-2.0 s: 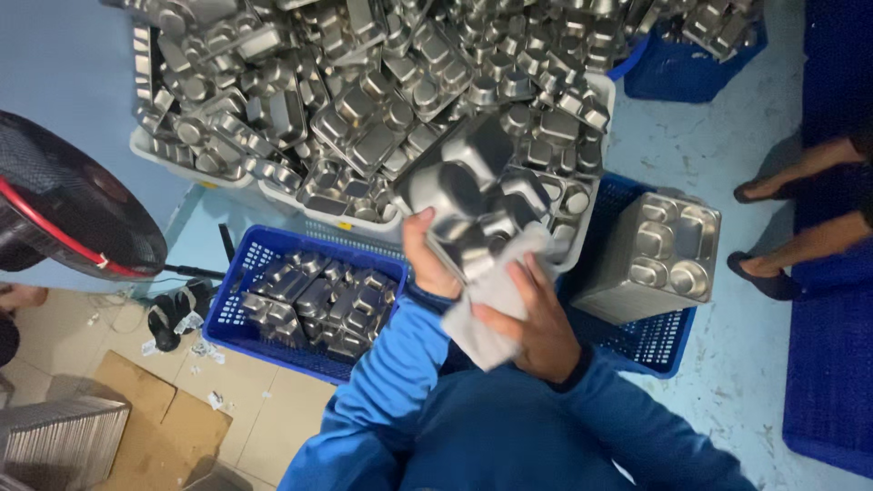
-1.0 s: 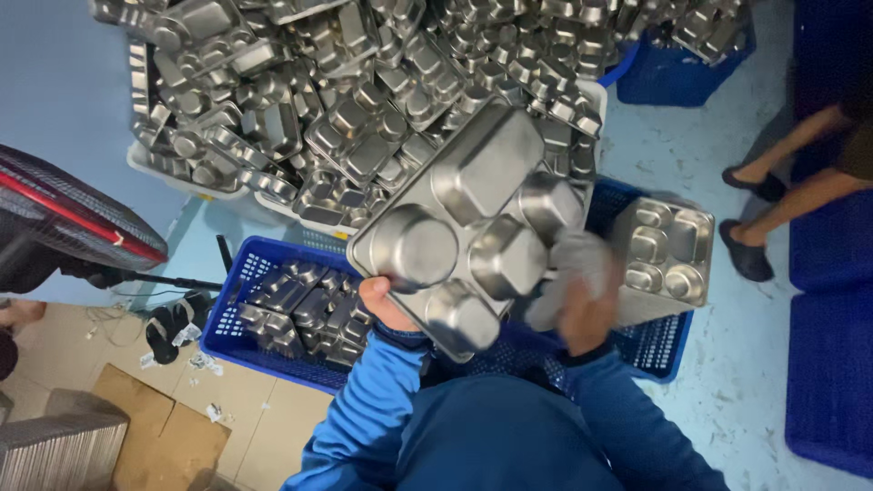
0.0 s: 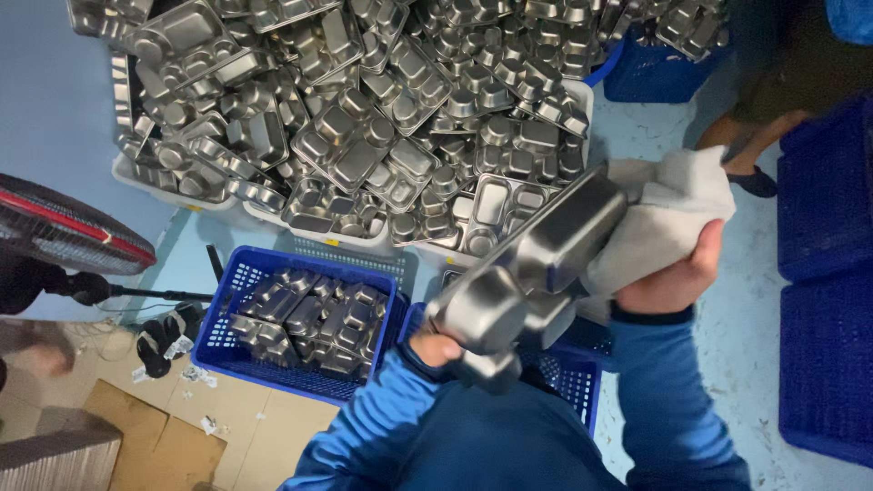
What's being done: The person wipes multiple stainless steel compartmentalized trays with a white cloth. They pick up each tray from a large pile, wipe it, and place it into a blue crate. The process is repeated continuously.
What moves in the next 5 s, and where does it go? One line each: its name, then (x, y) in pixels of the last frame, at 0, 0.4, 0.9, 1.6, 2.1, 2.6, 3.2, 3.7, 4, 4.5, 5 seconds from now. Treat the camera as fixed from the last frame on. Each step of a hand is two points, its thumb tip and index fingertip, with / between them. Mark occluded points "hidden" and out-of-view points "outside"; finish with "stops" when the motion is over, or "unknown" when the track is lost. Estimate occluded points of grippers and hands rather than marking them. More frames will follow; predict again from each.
steel compartment tray: (525, 273) (514, 263) (464, 277) (523, 245) (496, 249) (572, 256) (621, 293) (650, 218) (660, 241) stops
white cloth: (662, 218) (559, 220) (599, 243) (607, 238) (573, 257) (657, 273) (673, 352) (680, 291) (639, 273) (762, 204) (659, 297)
left hand: (442, 333)/(484, 260) (489, 376)/(518, 273) (344, 330)/(380, 255) (505, 356)/(520, 257) (526, 347)/(567, 288) (514, 292)/(513, 268) (602, 297)/(598, 292) (612, 273)/(578, 256) (632, 266)/(610, 246) (622, 277)/(613, 271) (616, 290)/(593, 282)
right hand: (719, 222)/(689, 175) (550, 231)/(554, 210) (578, 217)/(561, 210) (633, 243)/(594, 208) (554, 268)/(544, 260) (634, 270)/(638, 264) (681, 325)/(679, 325) (687, 266)/(696, 257) (653, 270)/(640, 264) (733, 235)/(755, 223) (671, 304)/(673, 295)

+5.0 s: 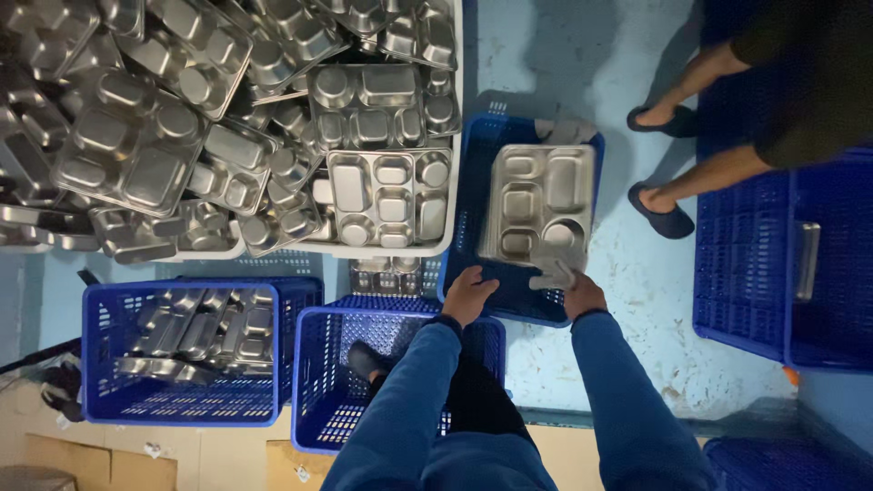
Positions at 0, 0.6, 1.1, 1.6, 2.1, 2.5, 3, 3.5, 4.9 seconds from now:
white cloth: (554, 269) (521, 279) (372, 286) (303, 326) (305, 315) (308, 310) (205, 256) (93, 361) (279, 367)
steel compartment tray: hidden hidden (252, 337) (252, 337) (273, 310) (226, 315) (132, 354) (85, 381) (81, 435)
left hand: (498, 283)/(480, 266) (512, 285)/(511, 262) (399, 342)/(364, 302) (294, 338)/(292, 340) (270, 327)/(274, 329) (249, 332)/(258, 332) (167, 432)/(130, 390) (176, 371)/(190, 311) outside/(182, 433)
right hand: (564, 278)/(570, 262) (576, 254)/(558, 235) (394, 277)/(378, 276) (306, 315)/(298, 313) (312, 300)/(309, 297) (319, 297)/(314, 293) (218, 283)/(211, 278) (135, 414)/(122, 356) (255, 399)/(248, 343)

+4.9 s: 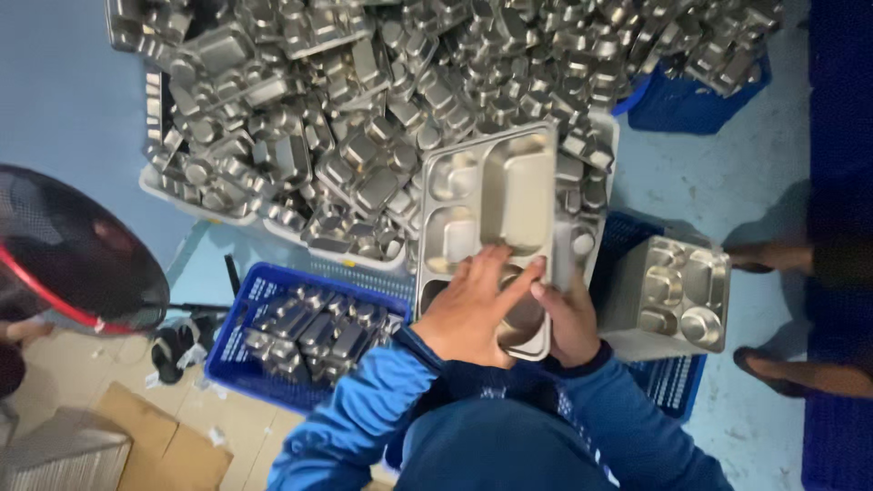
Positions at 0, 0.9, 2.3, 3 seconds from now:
white cloth: (570, 259) (605, 306) (712, 300) (693, 405)
steel compartment tray: (487, 235) (507, 251) (553, 245) (665, 312)
left hand: (512, 361)/(540, 258) (446, 268)/(450, 237) (483, 232)/(504, 225) (617, 331)/(608, 309)
right hand: (544, 279)/(542, 242) (593, 291)/(618, 263) (720, 291)/(728, 270) (712, 380)/(710, 374)

